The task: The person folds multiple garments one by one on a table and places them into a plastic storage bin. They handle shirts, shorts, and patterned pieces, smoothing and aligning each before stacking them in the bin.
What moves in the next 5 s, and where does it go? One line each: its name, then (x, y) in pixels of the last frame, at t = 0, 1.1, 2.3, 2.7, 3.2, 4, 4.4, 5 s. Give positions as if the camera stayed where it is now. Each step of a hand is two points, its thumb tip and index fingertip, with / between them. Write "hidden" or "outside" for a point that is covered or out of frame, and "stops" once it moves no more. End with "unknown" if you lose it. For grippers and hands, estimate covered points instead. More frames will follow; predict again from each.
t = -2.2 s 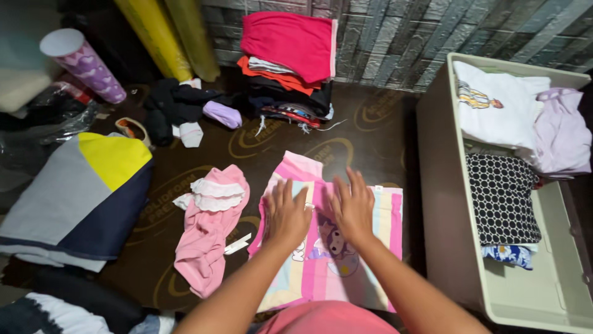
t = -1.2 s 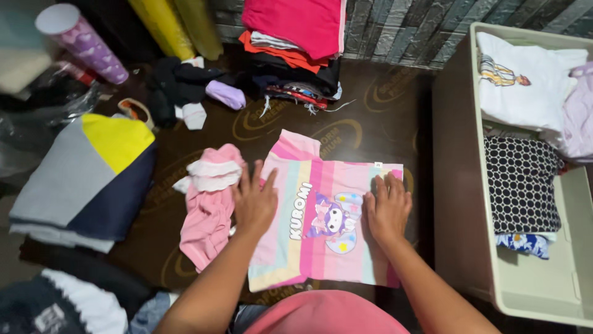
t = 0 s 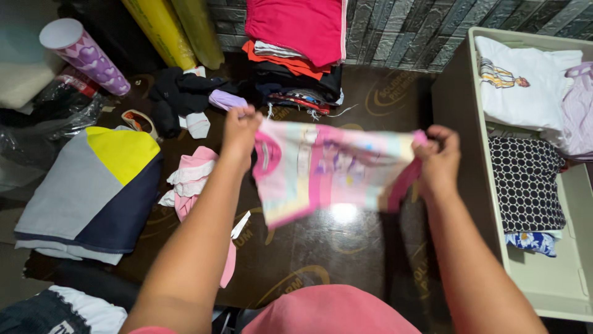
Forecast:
pastel striped Kuromi T-shirt: (334, 169) (327, 176) (320, 195) (323, 197) (328, 200) (322, 209) stops
left hand: (261, 116)/(253, 110) (259, 210)/(251, 194) (262, 204)/(259, 190) (271, 186)/(270, 174) (285, 131)/(278, 116) (263, 188)/(260, 180) (284, 192)/(281, 172) (310, 210)/(303, 182)
right hand: (415, 144)/(432, 130) (400, 195)/(405, 191) (378, 214)/(382, 210) (376, 208)/(378, 202) (389, 173)/(394, 164) (388, 197)/(391, 193) (382, 201)/(390, 187) (381, 204)/(399, 204)

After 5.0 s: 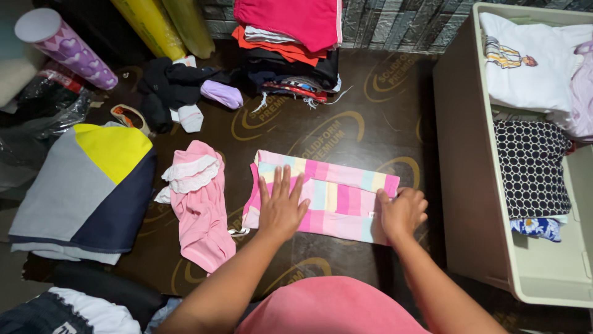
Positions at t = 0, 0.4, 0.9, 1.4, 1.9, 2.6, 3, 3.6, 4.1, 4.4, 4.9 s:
pastel striped Kuromi T-shirt: (324, 198) (348, 197) (324, 191) (322, 191) (326, 188) (314, 184) (322, 184) (554, 193) (546, 280) (500, 273) (503, 273)
left hand: (308, 200)/(300, 172) (325, 191)/(315, 170) (315, 179)/(319, 172) (294, 178)/(290, 160) (331, 177)/(328, 175) (287, 186)/(274, 171) (306, 186)/(303, 155) (507, 195)/(515, 158) (488, 268)/(492, 266) (469, 266)/(476, 250) (486, 253)/(477, 246)
right hand: (380, 194)/(399, 193) (410, 178)/(421, 177) (350, 185)/(349, 180) (348, 205)/(361, 201) (338, 195)/(340, 178) (340, 187)/(354, 185) (346, 183)/(349, 168) outside (579, 286)/(549, 256) (536, 276)/(507, 268) (540, 291)/(508, 266)

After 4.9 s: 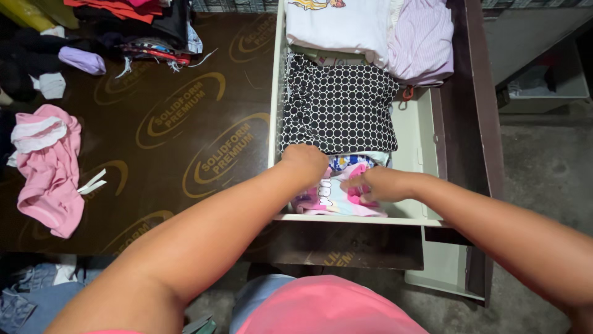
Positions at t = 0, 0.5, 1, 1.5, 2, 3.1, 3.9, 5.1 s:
pastel striped Kuromi T-shirt: (338, 193) (363, 168) (374, 85) (347, 75) (334, 97) (328, 97) stops
pink top with white ruffle: (48, 167) (48, 167) (48, 167) (48, 167) (48, 167) (48, 167) (48, 167) (61, 189)
left hand: (315, 175)/(313, 171) (336, 165)/(364, 102) (330, 54)/(333, 38) (313, 38)/(305, 4) (303, 109)/(299, 90) (335, 90)/(318, 62) (312, 143)/(305, 130) (37, 197)/(26, 183)
right hand: (362, 202)/(343, 186) (377, 167)/(363, 163) (417, 71)/(403, 59) (374, 80)/(367, 54) (349, 115)/(342, 75) (341, 97)/(350, 68) (313, 140)/(307, 94) (66, 199)/(43, 180)

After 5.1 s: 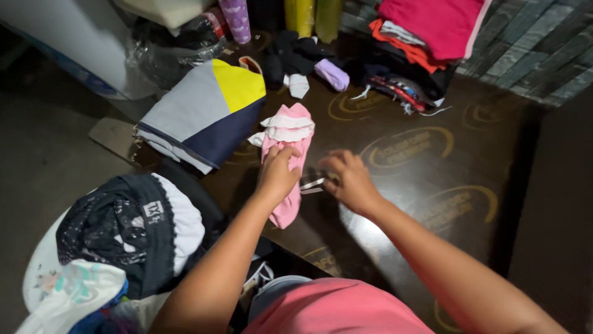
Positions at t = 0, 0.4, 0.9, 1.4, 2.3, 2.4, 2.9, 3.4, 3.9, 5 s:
pink top with white ruffle: (285, 162) (299, 165) (392, 182) (403, 196) (401, 183) (403, 184) (435, 176) (394, 205) (390, 204) (453, 100)
left hand: (297, 168)/(299, 154) (308, 181)/(316, 179) (391, 200)/(388, 181) (382, 157)/(387, 154) (368, 153)/(358, 146) (376, 152)/(369, 148) (380, 131)/(376, 135) (346, 146)/(339, 139) (345, 140)/(340, 140) (368, 53)/(374, 45)
right hand: (326, 184)/(322, 161) (323, 195)/(322, 162) (406, 173)/(407, 158) (451, 205)/(446, 185) (442, 205)/(455, 201) (449, 201)/(457, 200) (536, 164)/(542, 162) (478, 189)/(489, 184) (470, 194)/(478, 184) (585, 130)/(590, 120)

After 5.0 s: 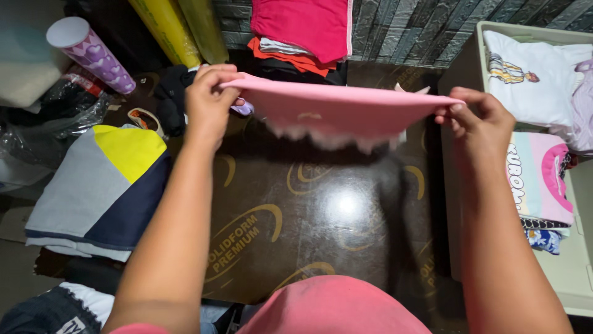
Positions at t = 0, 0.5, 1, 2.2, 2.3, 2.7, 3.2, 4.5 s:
pink top with white ruffle: (338, 109) (322, 176) (319, 180) (330, 197) (329, 191) (331, 188) (331, 188) (301, 189)
left hand: (238, 89)/(239, 81) (245, 209)/(249, 204) (256, 210)/(252, 198) (288, 172)/(281, 169) (283, 164)/(281, 162) (315, 175)/(314, 164) (304, 184)/(295, 162) (274, 172)/(287, 177)
right hand: (455, 108)/(456, 99) (402, 210)/(402, 208) (395, 212)/(397, 209) (375, 176)/(381, 174) (382, 169)/(387, 169) (342, 180)/(350, 162) (386, 178)/(397, 168) (291, 204)/(297, 172)

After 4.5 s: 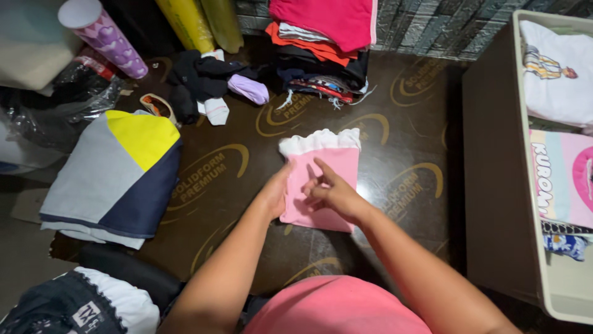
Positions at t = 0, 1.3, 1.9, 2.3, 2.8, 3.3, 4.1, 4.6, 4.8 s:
pink top with white ruffle: (321, 178) (302, 179) (523, 125) outside (563, 172) (497, 161) stops
left hand: (293, 160)/(305, 166) (278, 170)/(264, 159) (476, 115)/(494, 79) (574, 147)/outside (564, 171)/(564, 149) (501, 190)/(508, 127) (553, 180)/(553, 168) (411, 284)/(408, 264) outside
right hand: (312, 193)/(317, 160) (325, 172)/(334, 164) outside outside outside (550, 167)/(564, 136) (550, 173)/(569, 141) (427, 292)/(430, 247) outside

